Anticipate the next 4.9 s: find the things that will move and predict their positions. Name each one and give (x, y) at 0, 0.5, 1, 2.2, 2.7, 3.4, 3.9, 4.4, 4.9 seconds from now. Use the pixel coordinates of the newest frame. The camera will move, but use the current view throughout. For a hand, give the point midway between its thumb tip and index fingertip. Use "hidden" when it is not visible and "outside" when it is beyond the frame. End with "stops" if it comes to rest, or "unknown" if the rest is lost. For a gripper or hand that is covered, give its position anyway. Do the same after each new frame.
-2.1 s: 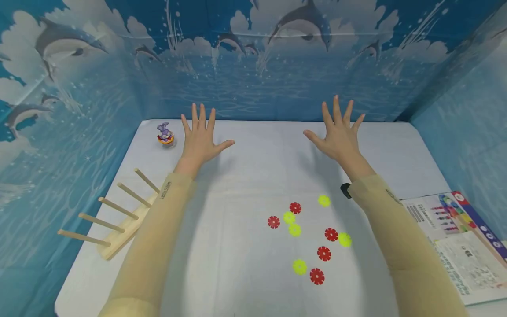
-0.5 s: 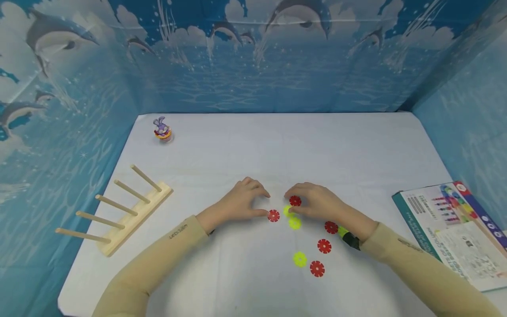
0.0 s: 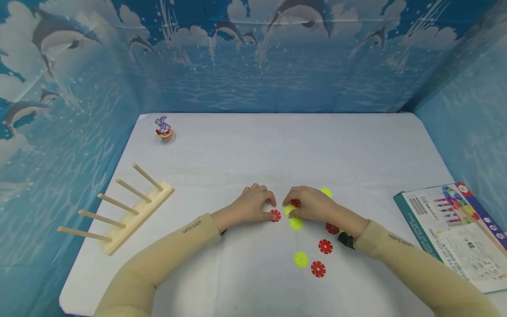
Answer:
red snowflake disc: (275, 216) (275, 215) (274, 214) (225, 164) (226, 165) (227, 164) (228, 165) (227, 167) (230, 161)
yellow snowflake disc: (290, 211) (290, 212) (289, 212) (244, 162) (237, 162) stops
left hand: (283, 214) (284, 218) (283, 216) (234, 161) (235, 162) (235, 162) (234, 162) (241, 160) (243, 162)
right hand: (294, 211) (294, 212) (295, 215) (252, 161) stops

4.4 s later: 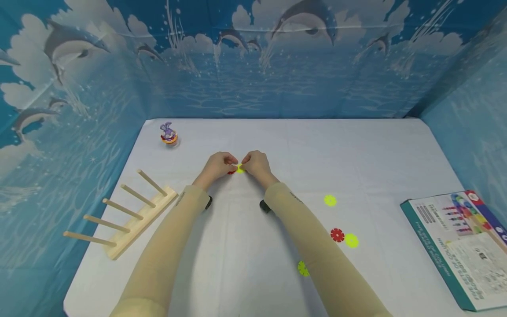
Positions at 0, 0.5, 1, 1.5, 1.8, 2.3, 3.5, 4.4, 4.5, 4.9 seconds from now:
red snowflake disc: hidden hidden (300, 208) (300, 208) (300, 208) (300, 209) (265, 171) (252, 168) stops
right hand: (250, 167) (251, 165) (284, 162) (309, 197) (309, 204) (308, 210) (273, 169) (260, 167) stops

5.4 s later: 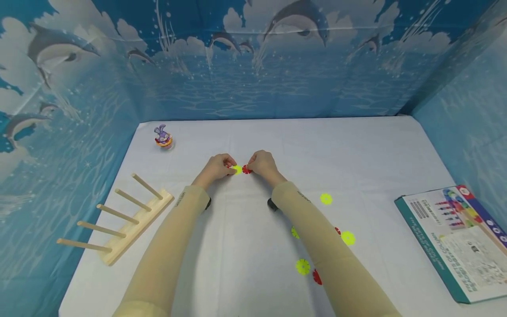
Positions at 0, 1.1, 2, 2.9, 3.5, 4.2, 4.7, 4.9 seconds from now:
yellow snowflake disc: (326, 199) (326, 199) (326, 199) (326, 198) (302, 182) (264, 167) (258, 168) (258, 168)
left hand: (243, 168) (254, 167) stops
right hand: (257, 167) (261, 165) (328, 188) (333, 200) (309, 180) (273, 165) (267, 166) (267, 166)

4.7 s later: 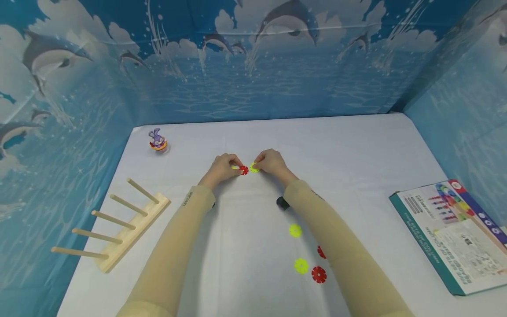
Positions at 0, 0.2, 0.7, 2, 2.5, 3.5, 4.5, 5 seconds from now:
red snowflake disc: (322, 252) (322, 252) (322, 252) (322, 252) (322, 252) (326, 246) (317, 224) (281, 170)
left hand: (250, 170) (250, 170) (249, 168) (259, 167) stops
right hand: (263, 166) (262, 166) (262, 166) (274, 170) (315, 215) (330, 246) (322, 225) (287, 167)

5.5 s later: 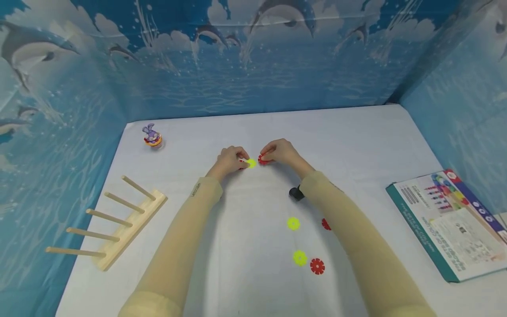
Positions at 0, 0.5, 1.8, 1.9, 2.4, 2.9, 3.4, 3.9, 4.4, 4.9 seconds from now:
yellow snowflake disc: (294, 224) (294, 224) (294, 224) (294, 224) (294, 224) (294, 224) (294, 224) (294, 224) (294, 222) (292, 205)
left hand: (256, 162) (256, 163) (256, 165) (256, 165) (266, 165) (267, 164) stops
right hand: (269, 157) (267, 159) (268, 163) (269, 163) (270, 161) (271, 160) (284, 194) (300, 222) (301, 223) (299, 203)

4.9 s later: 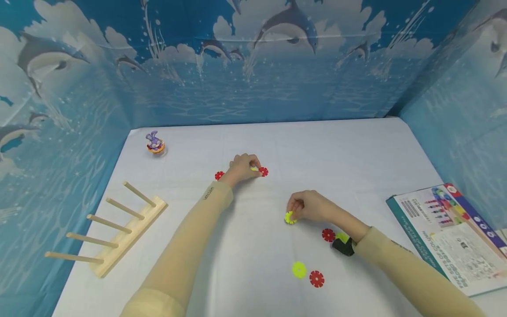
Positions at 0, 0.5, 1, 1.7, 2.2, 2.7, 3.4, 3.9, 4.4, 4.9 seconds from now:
yellow snowflake disc: (291, 217) (277, 173) stops
left hand: (268, 172) (268, 172) (268, 172) (268, 172) (268, 173) (269, 172) (279, 173) stops
right hand: (298, 216) (285, 170) (283, 166) (282, 168) (283, 169) (282, 170) (283, 170) (283, 168) (304, 185) (323, 242)

